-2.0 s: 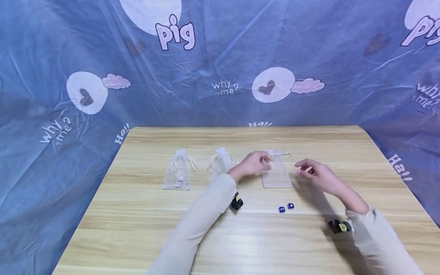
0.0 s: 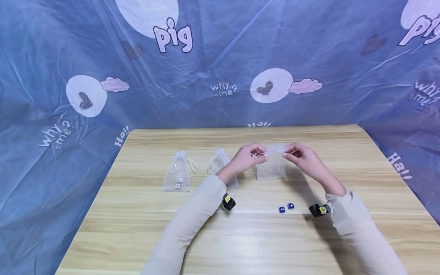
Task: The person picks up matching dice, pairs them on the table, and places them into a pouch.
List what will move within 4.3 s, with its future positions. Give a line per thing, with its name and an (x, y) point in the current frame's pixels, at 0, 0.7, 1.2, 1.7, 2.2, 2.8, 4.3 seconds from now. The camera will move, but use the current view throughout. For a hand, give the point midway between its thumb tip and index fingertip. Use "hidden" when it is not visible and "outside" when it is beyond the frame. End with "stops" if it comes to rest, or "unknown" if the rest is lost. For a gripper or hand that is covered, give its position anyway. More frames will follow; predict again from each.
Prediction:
blue die: (291, 205) (291, 205) (291, 205) (291, 205) (291, 206) (295, 176) hidden
left hand: (273, 157) (278, 165) (285, 171) (286, 171) (287, 172) (287, 173) (285, 175)
right hand: (291, 154) (292, 164) (289, 166) (296, 174) (295, 209) (299, 180) (292, 208)

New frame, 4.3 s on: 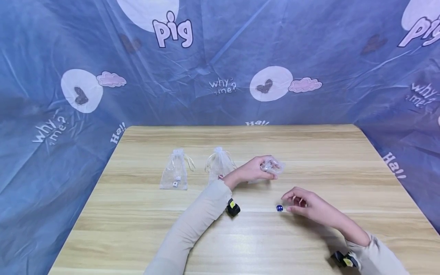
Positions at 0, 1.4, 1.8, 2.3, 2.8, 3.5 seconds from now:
sheer white drawstring pouch: (270, 168) (269, 169) (268, 168) (267, 171) (267, 176) (267, 176)
blue die: (279, 208) (279, 168) hidden hidden hidden hidden
left hand: (284, 174) (283, 175) (279, 174) (278, 171) (267, 167) (254, 163)
right hand: (291, 206) (286, 171) (287, 166) (282, 172) (287, 174) (302, 171)

